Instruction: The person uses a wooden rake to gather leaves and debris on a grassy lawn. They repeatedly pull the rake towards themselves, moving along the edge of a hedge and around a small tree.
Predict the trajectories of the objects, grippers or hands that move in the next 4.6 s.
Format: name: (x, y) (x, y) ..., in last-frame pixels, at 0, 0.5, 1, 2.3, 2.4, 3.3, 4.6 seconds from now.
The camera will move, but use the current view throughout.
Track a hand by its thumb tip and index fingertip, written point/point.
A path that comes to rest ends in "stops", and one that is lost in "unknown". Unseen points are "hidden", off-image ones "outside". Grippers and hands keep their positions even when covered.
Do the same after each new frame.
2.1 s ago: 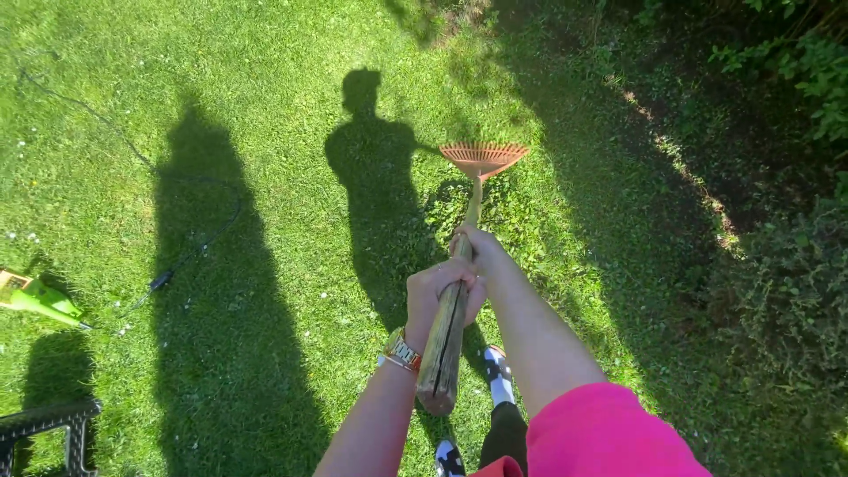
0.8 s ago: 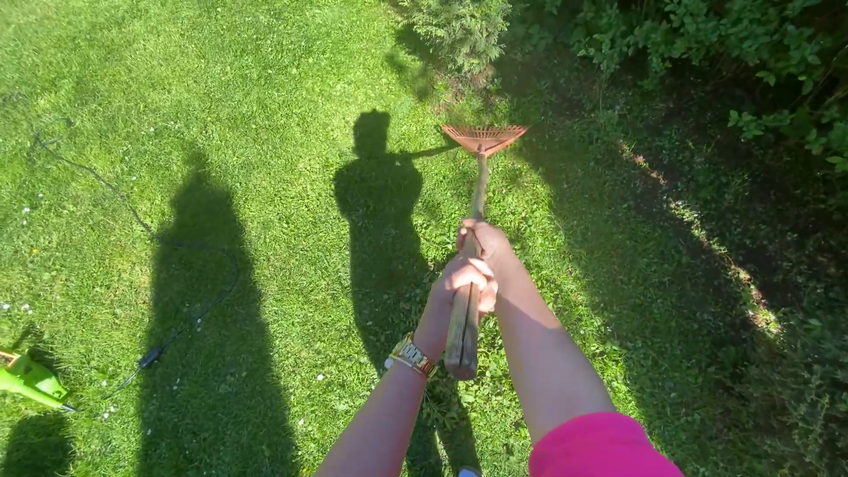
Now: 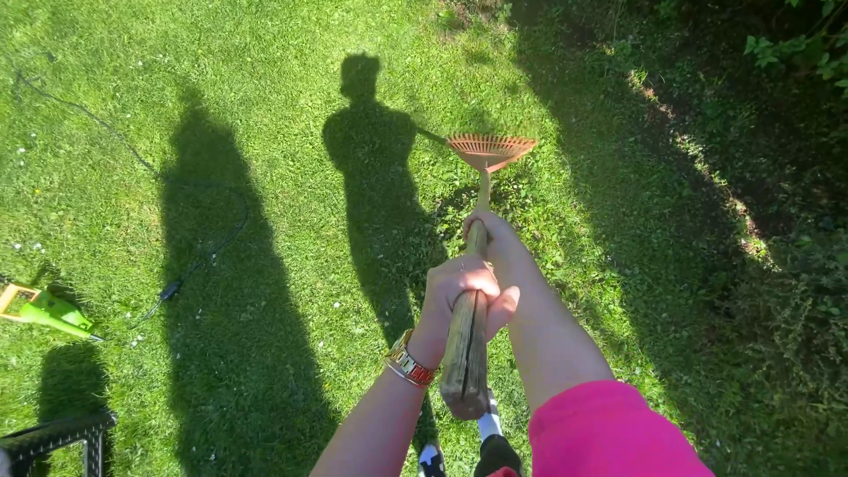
wooden-handled rake with orange head: (480, 219) (474, 248) (522, 222) (485, 240) (479, 244) (577, 264) (517, 290)
left hand: (518, 286)/(489, 311) (503, 305)/(470, 333) (518, 293)/(496, 304) (472, 258)/(454, 281) (463, 254)/(446, 279) (578, 303)/(561, 307) (469, 342)/(444, 366)
right hand: (467, 219)/(469, 225) (463, 234)/(463, 239) (512, 207)/(511, 214) (483, 228)/(489, 234) (480, 231)/(484, 234) (566, 243)/(572, 246) (525, 268)/(524, 277)

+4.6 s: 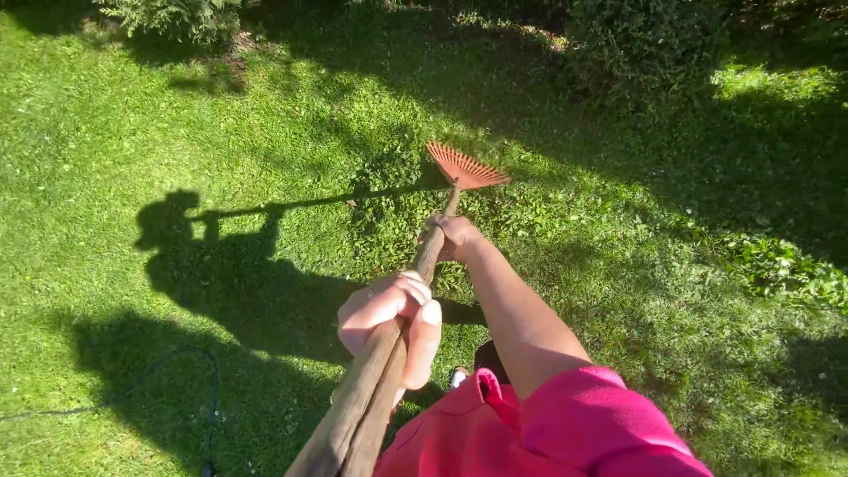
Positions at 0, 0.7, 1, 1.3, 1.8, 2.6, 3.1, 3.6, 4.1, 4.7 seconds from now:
wooden-handled rake with orange head: (436, 237) (568, 198) (615, 181) (608, 176) (586, 159) (579, 115) (728, 227) (684, 237) (641, 185) (610, 135)
left hand: (431, 300)/(429, 334) (584, 202)/(564, 224) (648, 165)/(627, 175) (633, 167)/(613, 173) (596, 135)/(571, 141) (560, 8)/(533, 35) (764, 200)/(735, 196) (715, 213)/(695, 209) (679, 90)/(658, 101) (599, 14)/(583, 33)
right hand: (430, 218)/(435, 225) (554, 189)/(557, 198) (592, 182)/(591, 193) (594, 180)/(593, 191) (584, 163)/(584, 176) (577, 142)/(573, 149) (704, 234)/(702, 239) (670, 242)/(663, 259) (617, 205)/(606, 213) (608, 161)/(602, 180)

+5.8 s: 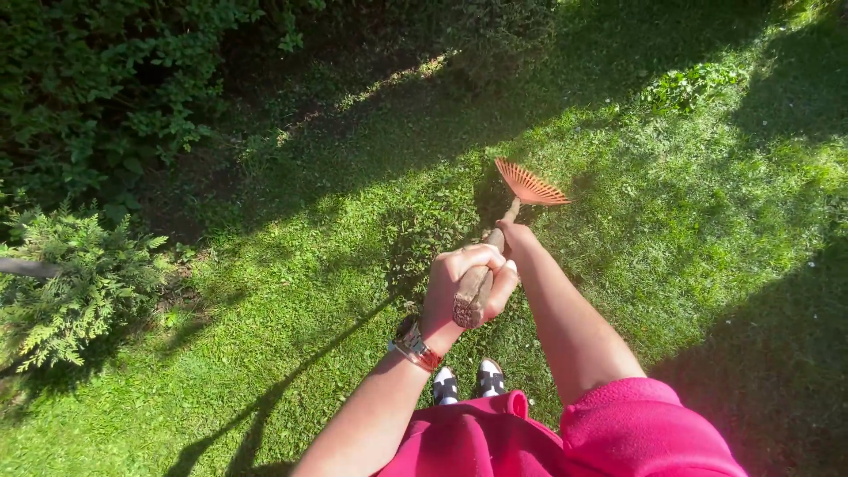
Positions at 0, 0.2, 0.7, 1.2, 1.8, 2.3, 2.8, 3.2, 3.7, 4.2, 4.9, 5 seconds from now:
wooden-handled rake with orange head: (497, 238) (493, 262) (494, 252) (492, 199) (480, 274) (498, 244) (666, 230) (817, 200) outside outside outside outside
left hand: (509, 266)/(499, 289) (521, 318)/(506, 352) (569, 375)/(542, 400) (517, 243)/(506, 256) (547, 371)/(531, 395) (527, 340)/(504, 361) (762, 310)/(752, 317) outside outside outside outside outside
right hand: (489, 220)/(492, 233) (479, 241)/(479, 250) (479, 219)/(477, 224) (470, 212)/(469, 216) (458, 257)/(461, 255) (486, 217)/(492, 219) (614, 207)/(628, 215) (722, 194)/(724, 204) (793, 168)/(800, 176) (782, 129)/(786, 133) (809, 106)/(798, 124) (810, 100)/(799, 119)

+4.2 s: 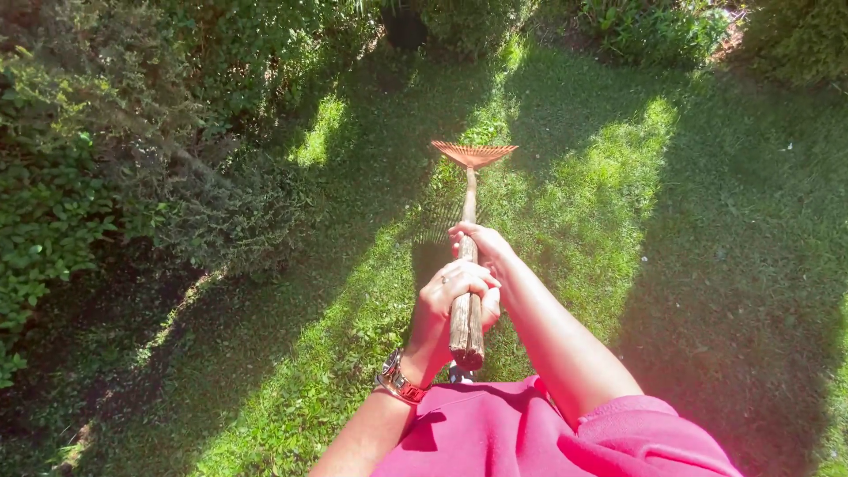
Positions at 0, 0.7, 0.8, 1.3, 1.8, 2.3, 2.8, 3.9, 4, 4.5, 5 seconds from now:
wooden-handled rake with orange head: (468, 232) (465, 202) (467, 198) (477, 181) (477, 194) (457, 206) (415, 207) (438, 210) (439, 216) (446, 257) (454, 250)
left hand: (494, 289)/(483, 302) (490, 263)/(475, 273) (492, 247)/(476, 258) (499, 226)/(491, 233) (501, 200)/(486, 216) (473, 196)/(457, 211) (385, 228)/(378, 251) (473, 247)/(469, 255) (472, 251)/(468, 263) (476, 296)/(467, 315) (491, 287)/(466, 324)
right hand: (448, 233)/(455, 230) (455, 203)/(461, 213) (455, 196)/(461, 207) (465, 196)/(470, 200) (464, 203)/(470, 202) (448, 213)/(456, 213) (412, 213)/(413, 214) (432, 226)/(435, 228) (432, 230)/(434, 231) (434, 254)/(438, 252) (440, 237)/(445, 235)

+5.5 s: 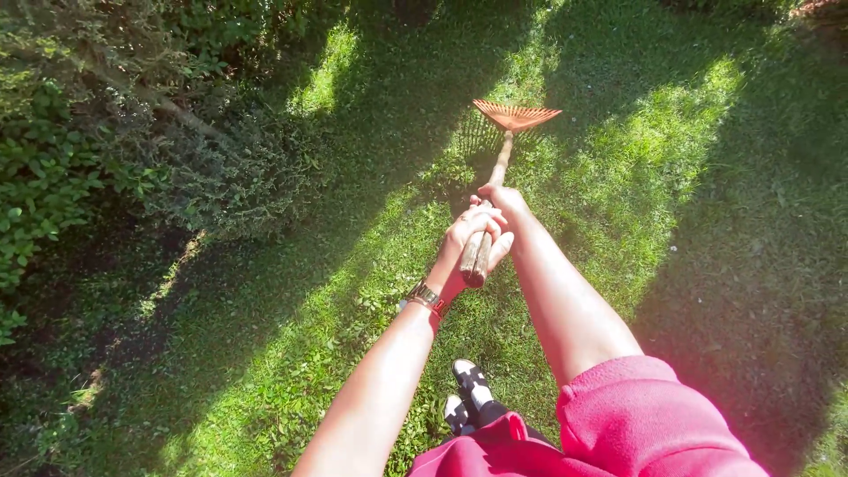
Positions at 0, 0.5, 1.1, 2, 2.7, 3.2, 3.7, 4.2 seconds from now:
wooden-handled rake with orange head: (496, 182) (490, 197) (433, 250) (434, 230) (439, 219) (424, 270) (370, 314) (406, 270)
left hand: (507, 239)/(493, 243) (498, 264)/(483, 266) (423, 273)/(395, 318) (443, 270)/(432, 297) (453, 258)/(451, 268) (427, 316)/(424, 330) (321, 366)/(317, 384) (402, 335)/(392, 339)
right hand: (464, 190)/(469, 198) (470, 207)/(469, 210) (423, 237)/(436, 236) (425, 215)/(433, 213) (427, 227)/(433, 229) (413, 262)/(424, 262) (376, 296)/(385, 298) (404, 260)/(405, 260)

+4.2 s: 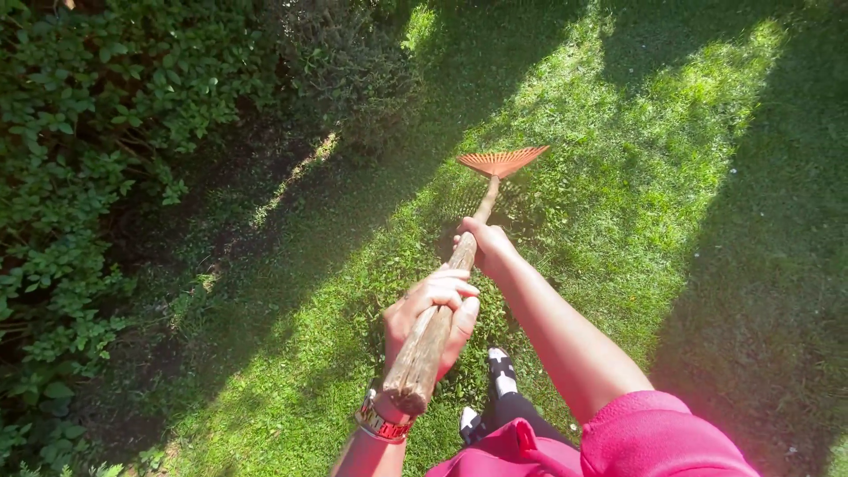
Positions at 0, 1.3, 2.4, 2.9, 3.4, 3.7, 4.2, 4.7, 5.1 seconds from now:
wooden-handled rake with orange head: (469, 240) (503, 168) (481, 211) (558, 197) (574, 185) (573, 196) (535, 233) (516, 251) (539, 239)
left hand: (472, 299)/(461, 302) (522, 198)/(505, 209) (449, 192)/(435, 230) (573, 205)/(555, 215) (586, 208)/(564, 217) (593, 212)/(567, 226) (557, 231)/(528, 250) (533, 248)/(501, 268) (513, 233)/(495, 248)
right hand: (462, 231)/(462, 232) (486, 188)/(491, 189) (478, 211)/(481, 216) (545, 189)/(550, 193) (547, 199)/(546, 207) (544, 215)/(557, 214) (523, 237)/(534, 237) (507, 258)/(511, 261) (539, 243)/(538, 247)

